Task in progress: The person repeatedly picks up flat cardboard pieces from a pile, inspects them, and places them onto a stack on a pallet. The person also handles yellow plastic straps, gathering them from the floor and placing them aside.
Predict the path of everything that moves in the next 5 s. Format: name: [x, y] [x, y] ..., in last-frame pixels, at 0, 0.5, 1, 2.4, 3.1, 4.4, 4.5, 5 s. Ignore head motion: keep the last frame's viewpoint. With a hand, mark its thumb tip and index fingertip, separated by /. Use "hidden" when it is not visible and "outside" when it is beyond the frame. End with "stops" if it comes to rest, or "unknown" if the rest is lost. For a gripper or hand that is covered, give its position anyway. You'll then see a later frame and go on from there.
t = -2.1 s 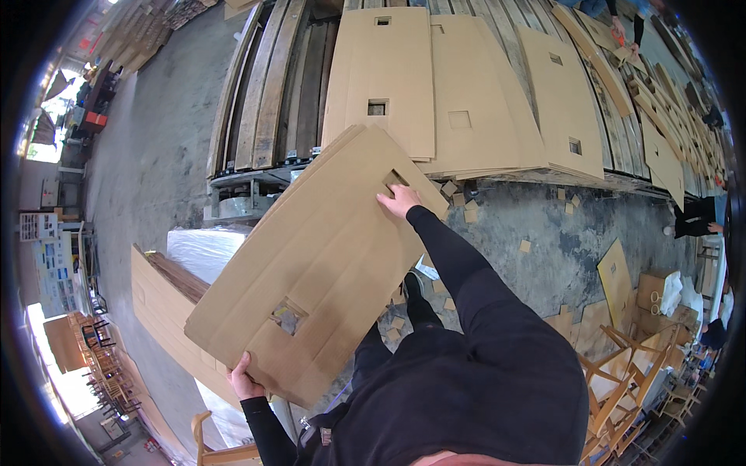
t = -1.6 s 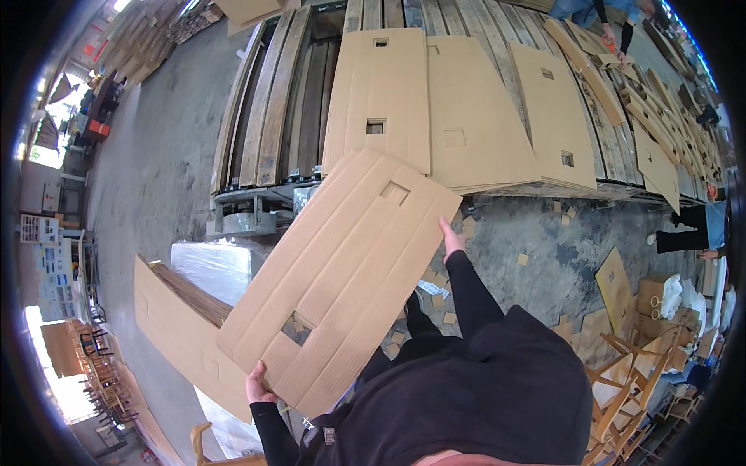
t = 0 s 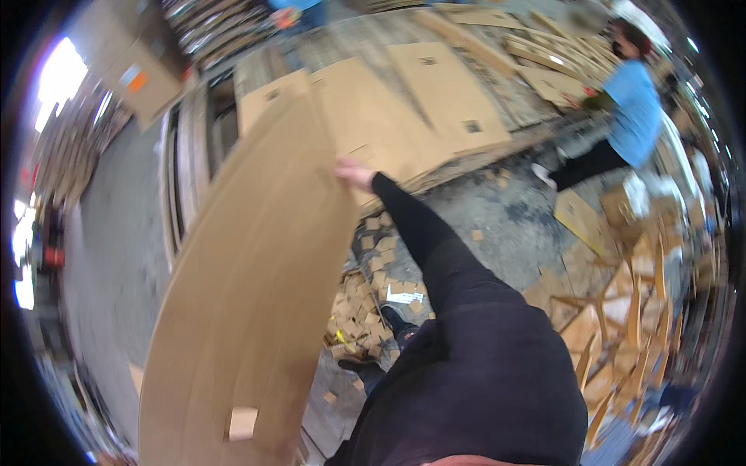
bunch of slotted cardboard sheets: [262, 280] [155, 393] [201, 437] [199, 428] [257, 405] [245, 382] [243, 351] [301, 155]
left hand: outside outside outside outside outside outside [218, 464]/[215, 447] [272, 246]/[274, 236]
right hand: [324, 173]/[324, 166] [172, 284]/[170, 273] [169, 357]/[158, 338] [157, 365]/[158, 342] [238, 346]/[247, 306] [256, 302]/[260, 267] [260, 265]/[272, 223] [447, 236]/[460, 225]

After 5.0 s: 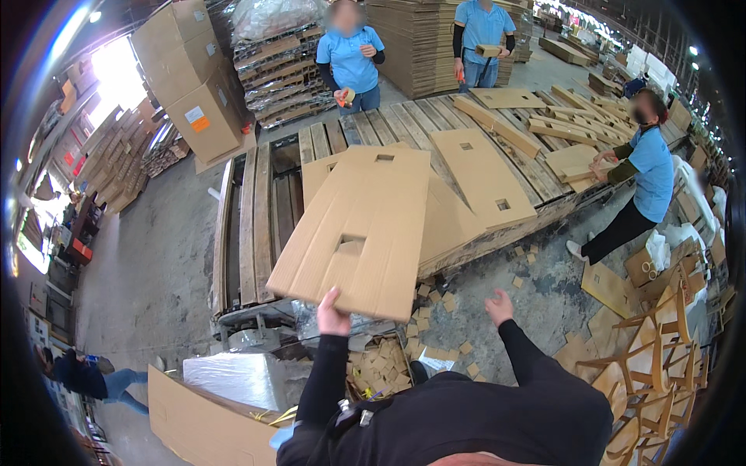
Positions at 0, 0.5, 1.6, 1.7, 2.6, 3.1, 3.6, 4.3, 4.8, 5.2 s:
bunch of slotted cardboard sheets: [361, 221] [436, 184] stops
bunch of slotted cardboard sheets: [204, 429] [204, 429] outside outside outside outside outside hidden hidden hidden
left hand: [335, 289]/[337, 283] [451, 333]/[453, 332] outside outside outside outside outside outside outside outside
right hand: [483, 299]/[495, 291] [469, 353]/[475, 345] [279, 434]/[275, 415] [279, 435]/[275, 415] [267, 432]/[271, 414] [256, 427]/[265, 418] [272, 435]/[268, 422] [239, 447]/[219, 435] [250, 447]/[232, 435] [248, 455]/[230, 446]

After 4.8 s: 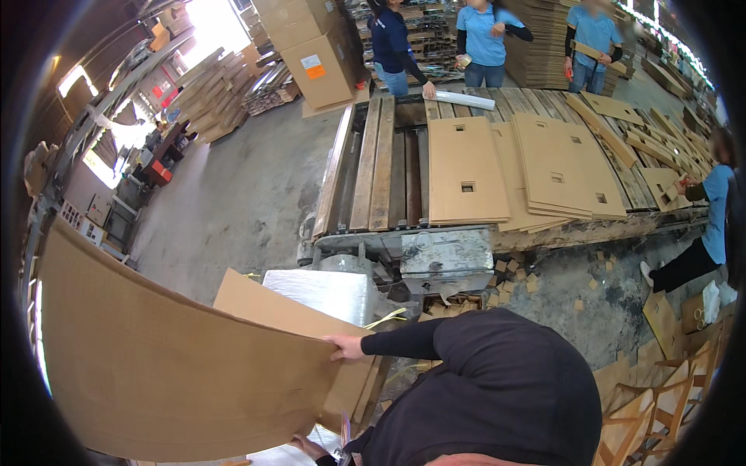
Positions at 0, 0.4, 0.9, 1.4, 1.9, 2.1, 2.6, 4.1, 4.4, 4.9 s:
bunch of slotted cardboard sheets: [169, 367] [152, 344] [161, 411] [265, 271] [438, 227] [460, 239] [466, 255] [465, 251] [465, 256] [447, 289]
left hand: [284, 429]/[274, 428] [268, 439]/[266, 436] [280, 448]/[274, 444] [251, 422]/[233, 425] [410, 307]/[416, 302] [439, 301]/[441, 300] [447, 328]/[448, 326] [449, 325]/[449, 322] [426, 337]/[421, 332] [391, 388]/[382, 383]
right hand: [325, 361]/[311, 344] [322, 368]/[305, 355] [329, 378]/[314, 368] [365, 386]/[349, 368] [457, 313]/[447, 306] [476, 308]/[469, 309] [464, 313]/[454, 289] [454, 309]/[458, 298] [450, 309]/[441, 291] [482, 264]/[481, 254]

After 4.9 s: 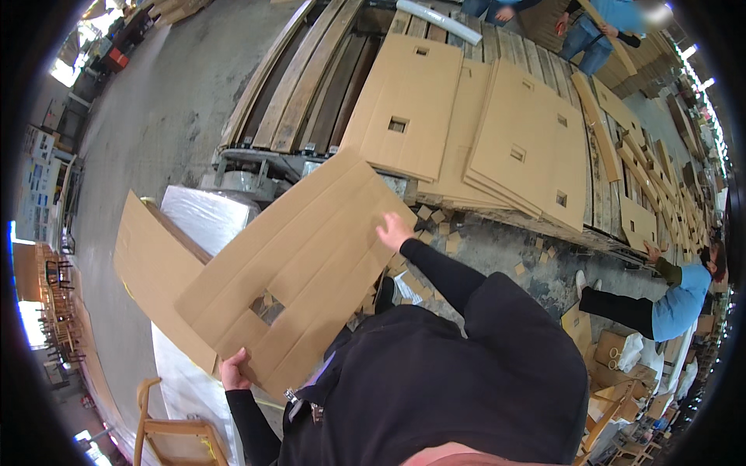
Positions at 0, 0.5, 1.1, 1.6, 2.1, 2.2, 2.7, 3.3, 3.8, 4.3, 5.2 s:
bunch of slotted cardboard sheets: [303, 268] [304, 264] [331, 248] [331, 247] [328, 239] [328, 239] [344, 221] [487, 119] [504, 134] stops
slotted cardboard sheets: [157, 274] [157, 274] [157, 274] [157, 274] [157, 274] [157, 274] [157, 274] [157, 274] [157, 274] [163, 290] [172, 288]
left hand: [243, 351]/[238, 342] [239, 351]/[235, 342] [263, 330]/[260, 326] [262, 332]/[258, 323] [257, 325]/[258, 328] [255, 324]/[256, 327] [252, 315]/[258, 305] [455, 200]/[458, 213] [264, 293]/[266, 288] [200, 348]/[201, 355] [202, 356]/[198, 350]
right hand: [376, 229]/[381, 215] [368, 215]/[374, 198] [391, 191]/[395, 175] [387, 186]/[395, 191] [382, 186]/[388, 193] [382, 183]/[387, 191] [411, 159]/[417, 168] [510, 260]/[522, 256] [374, 268]/[378, 255] [218, 278]/[226, 259] [249, 266]/[251, 268]

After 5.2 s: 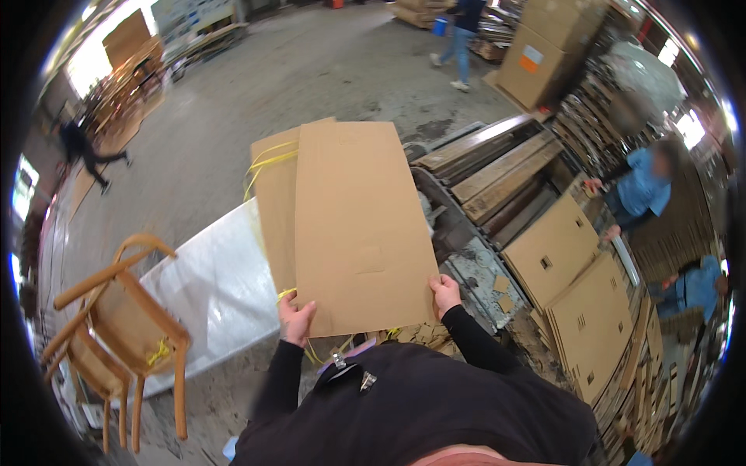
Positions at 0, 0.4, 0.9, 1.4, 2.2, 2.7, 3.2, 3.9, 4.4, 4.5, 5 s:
slotted cardboard sheets: [361, 227] [485, 233] [509, 295] [503, 300] [450, 309] [446, 309] [448, 306] [580, 289] [602, 305] stops
bunch of yellow plastic straps: [268, 161] [268, 161] [268, 161] [268, 161] [268, 161] [268, 161] [268, 161] [268, 161] [268, 161] [268, 161] [366, 269]
left hand: [311, 300]/[302, 290] [424, 298]/[433, 290] [461, 321]/[461, 323] [457, 333]/[456, 332] [380, 334]/[371, 316] [378, 343]/[366, 325] [376, 332]/[364, 311] [554, 320]/[550, 324] [429, 346]/[424, 347] [395, 328]/[393, 332] [333, 293]/[326, 276]
right hand: [432, 275]/[428, 277] [495, 308]/[490, 306] [495, 354]/[499, 363] [470, 336]/[481, 314] [504, 308]/[514, 296] [488, 300]/[491, 296] [496, 290]/[491, 298] [581, 352]/[592, 351] [464, 388]/[466, 384] [463, 363]/[466, 360] [389, 273]/[386, 258]

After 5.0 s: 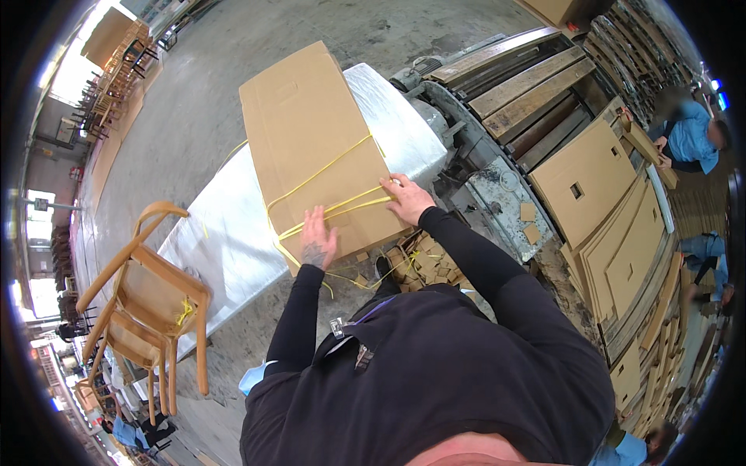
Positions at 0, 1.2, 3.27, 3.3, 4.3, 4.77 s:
bunch of yellow plastic straps: [344, 205] [401, 254] [516, 281] [503, 289] [449, 338] [482, 291]
single yellow plastic strap: [350, 280] [350, 280] [350, 280] [350, 280] [397, 237] [414, 263]
left hand: [333, 228]/[323, 209] [394, 259]/[390, 259] [412, 316]/[408, 308] [414, 312]/[410, 304] [403, 238]/[402, 239] [438, 268]/[439, 270]
right hand: [392, 200]/[389, 183] [413, 263]/[418, 244] [515, 295]/[512, 299] [504, 305]/[502, 308] [456, 342]/[458, 343] [472, 294]/[463, 296]

